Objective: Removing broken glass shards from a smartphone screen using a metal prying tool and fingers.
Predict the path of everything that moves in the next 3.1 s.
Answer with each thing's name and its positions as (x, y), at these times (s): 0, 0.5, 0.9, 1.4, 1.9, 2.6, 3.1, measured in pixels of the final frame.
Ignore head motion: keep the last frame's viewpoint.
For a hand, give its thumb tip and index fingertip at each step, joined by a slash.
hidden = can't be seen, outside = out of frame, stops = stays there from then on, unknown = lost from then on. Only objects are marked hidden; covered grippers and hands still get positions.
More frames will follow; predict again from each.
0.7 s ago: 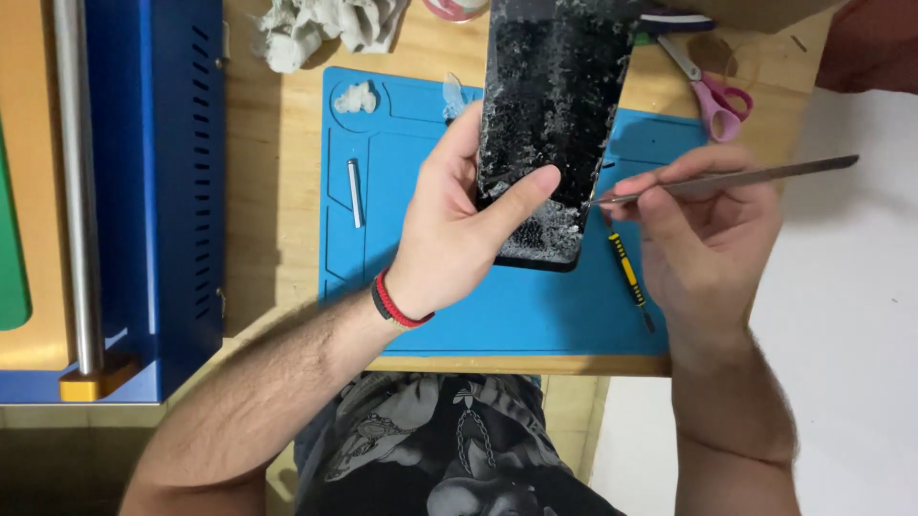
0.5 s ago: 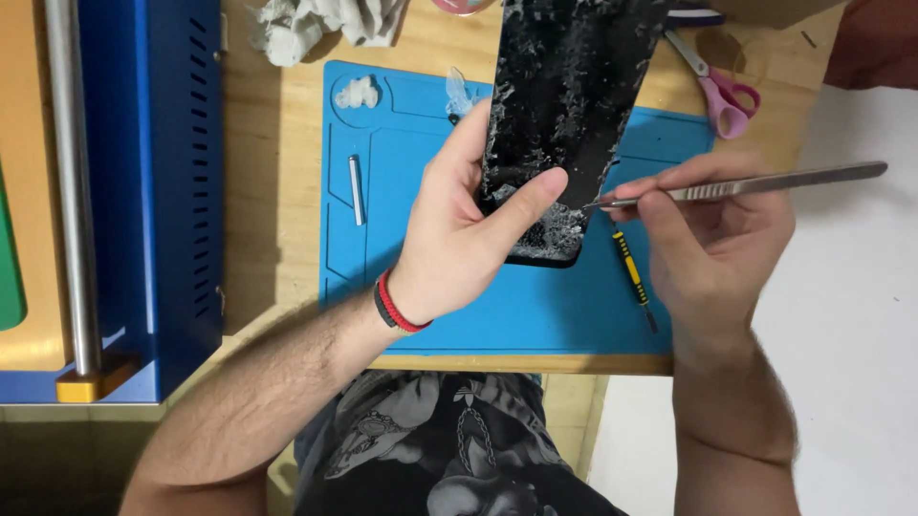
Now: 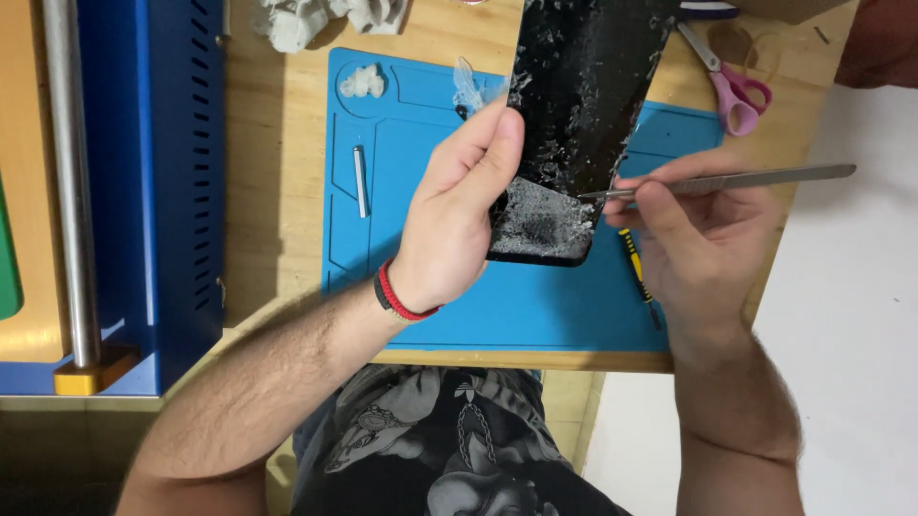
black smartphone screen with shattered glass: (577, 115) (569, 121) (569, 115) (574, 125) (559, 112) (583, 134) (526, 85)
metal scalpel-like prying tool: (717, 182) (707, 184) (704, 187) (691, 179) (713, 175) (684, 181) (745, 156)
left hand: (515, 120)/(564, 126) (561, 150)/(576, 109) (560, 149)/(568, 116) (563, 150)/(574, 129) (558, 146)/(559, 122) (569, 162)/(557, 167) (532, 108)/(525, 96)
right hand: (647, 184)/(654, 181) (630, 189)/(640, 185) (624, 193)/(637, 189) (614, 202)/(626, 196) (638, 188)/(646, 179) (616, 211)/(629, 206) (659, 186)/(658, 176)

